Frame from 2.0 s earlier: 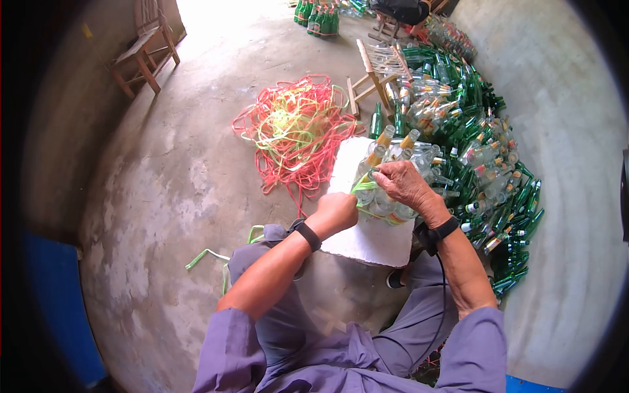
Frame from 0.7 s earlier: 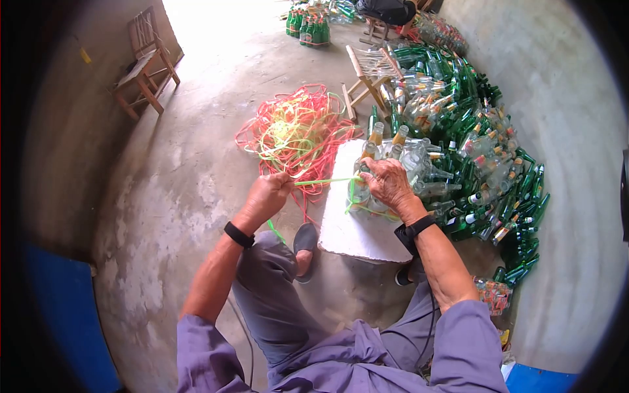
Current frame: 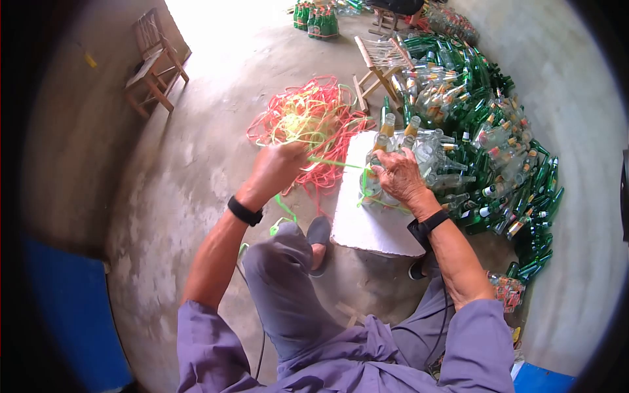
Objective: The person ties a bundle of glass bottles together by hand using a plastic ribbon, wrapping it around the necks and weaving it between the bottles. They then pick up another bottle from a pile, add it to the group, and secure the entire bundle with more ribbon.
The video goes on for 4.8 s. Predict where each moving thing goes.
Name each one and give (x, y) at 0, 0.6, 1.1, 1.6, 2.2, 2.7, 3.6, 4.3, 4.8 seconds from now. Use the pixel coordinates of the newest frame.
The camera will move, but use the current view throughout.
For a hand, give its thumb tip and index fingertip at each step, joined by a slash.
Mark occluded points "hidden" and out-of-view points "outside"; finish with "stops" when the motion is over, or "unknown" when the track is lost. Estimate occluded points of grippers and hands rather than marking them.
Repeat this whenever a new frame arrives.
green plastic ribbon: (339, 164) (374, 161) (346, 165) (365, 176) (360, 174) (369, 175) (370, 175) (374, 183) (361, 207)
left hand: (301, 158)/(299, 158) (378, 182)/(377, 186) (309, 160)/(312, 164) (354, 171)/(347, 183) (337, 168)/(331, 171) (380, 199)/(366, 202) (369, 181)/(360, 192) (385, 226)/(382, 221) (336, 209)/(343, 202)
right hand: (376, 167)/(378, 154) (377, 168)/(376, 154) (375, 170)/(376, 154) (378, 170)/(379, 154) (374, 170)/(377, 154) (376, 171)/(378, 154) (377, 169)/(382, 149) (380, 193)/(369, 198) (381, 192)/(372, 194)

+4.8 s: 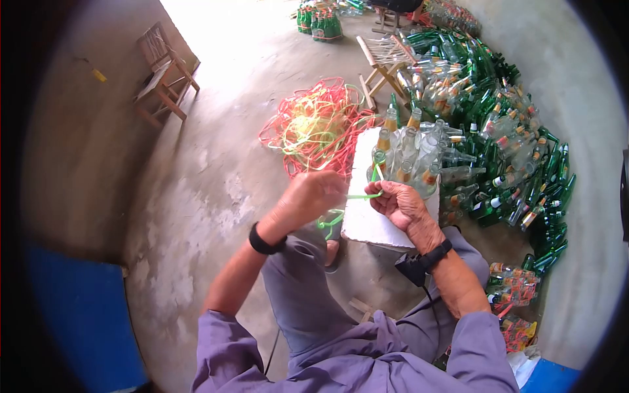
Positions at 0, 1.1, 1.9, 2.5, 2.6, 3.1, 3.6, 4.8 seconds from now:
green plastic ribbon: (364, 196) (259, 181) (375, 195) (388, 182) (396, 181) (398, 185) (387, 159) (452, 156)
left hand: (339, 199)/(345, 192) (144, 176)/(152, 173) (369, 232)/(369, 208) (394, 201)/(388, 204) (400, 204)/(394, 206) (366, 186)/(362, 188) (309, 134)/(308, 139) (423, 100)/(419, 103)
right hand: (384, 182)/(376, 185) (385, 182)/(379, 185) (388, 192)/(379, 193) (396, 193)/(389, 192) (401, 194)/(396, 185) (416, 189)/(408, 191) (428, 187)/(420, 189) (446, 175)/(434, 179)

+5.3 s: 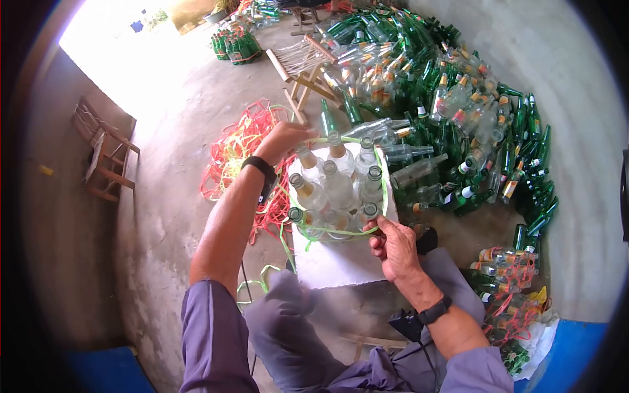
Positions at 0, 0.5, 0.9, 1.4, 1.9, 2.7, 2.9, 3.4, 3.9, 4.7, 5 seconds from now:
green plastic ribbon: (349, 233) (335, 228) (333, 229) (326, 231) (316, 234) (317, 235) (312, 231) (304, 223) stops
left hand: (312, 132)/(312, 139) (290, 188)/(292, 198) (289, 221)/(293, 231) (310, 254)/(313, 263) (322, 250)/(325, 253) (306, 232)/(312, 236) stops
right hand: (382, 216)/(371, 224) (377, 215)/(370, 225) (373, 224)/(366, 224) (360, 226)/(354, 232) (323, 250)/(318, 255) (325, 257)/(325, 268) (327, 260)/(332, 269) (317, 220)/(322, 197) (325, 225)/(330, 216) (323, 233)/(322, 212) (313, 222)/(319, 198)

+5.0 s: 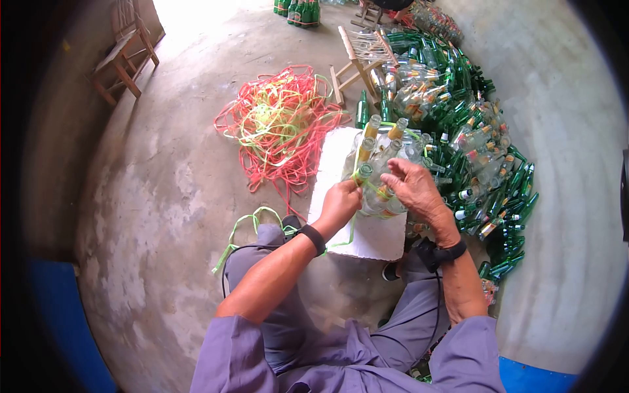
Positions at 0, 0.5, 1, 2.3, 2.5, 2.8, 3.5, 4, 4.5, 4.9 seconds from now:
right hand: (384, 179)/(390, 163) (361, 145)/(368, 153) (357, 145)/(369, 155) (384, 145)/(395, 147) (386, 152)/(395, 151) (387, 156)/(396, 156) (386, 158)/(399, 160) (378, 153)/(391, 155) (380, 152)/(394, 157) (413, 157)/(428, 155)

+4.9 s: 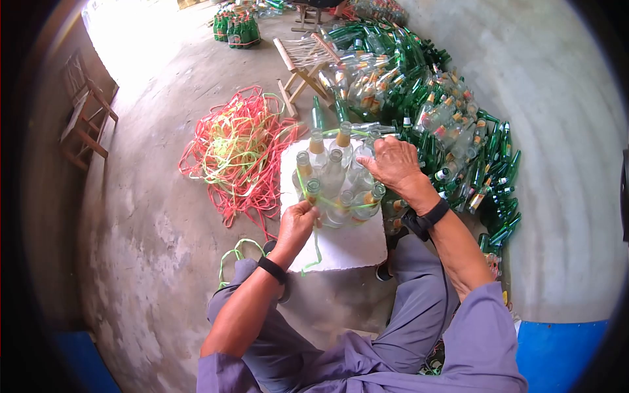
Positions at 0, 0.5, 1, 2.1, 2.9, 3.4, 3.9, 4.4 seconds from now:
right hand: (362, 160)/(379, 152) (368, 169)/(379, 163) (374, 172)/(383, 166) (371, 172)/(389, 166) (355, 158)/(371, 149) (326, 158)/(346, 158) (339, 158)/(346, 153) (340, 159)/(349, 153)

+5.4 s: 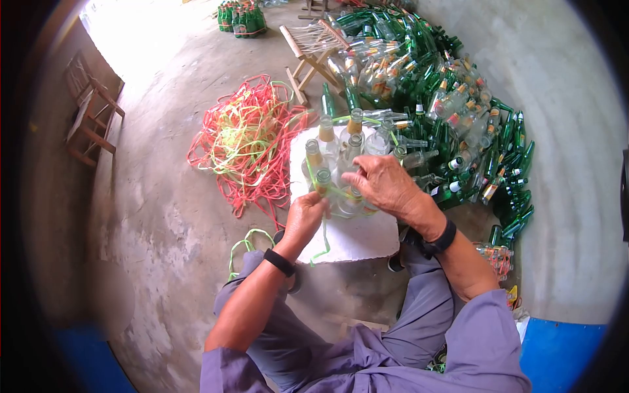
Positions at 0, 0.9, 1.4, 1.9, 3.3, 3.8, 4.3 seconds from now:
right hand: (348, 178)/(362, 171) (352, 200)/(358, 189) (371, 181)/(380, 167) (384, 164)/(392, 151) (377, 131)/(384, 132) (379, 134)/(377, 128) (390, 132)/(399, 151)

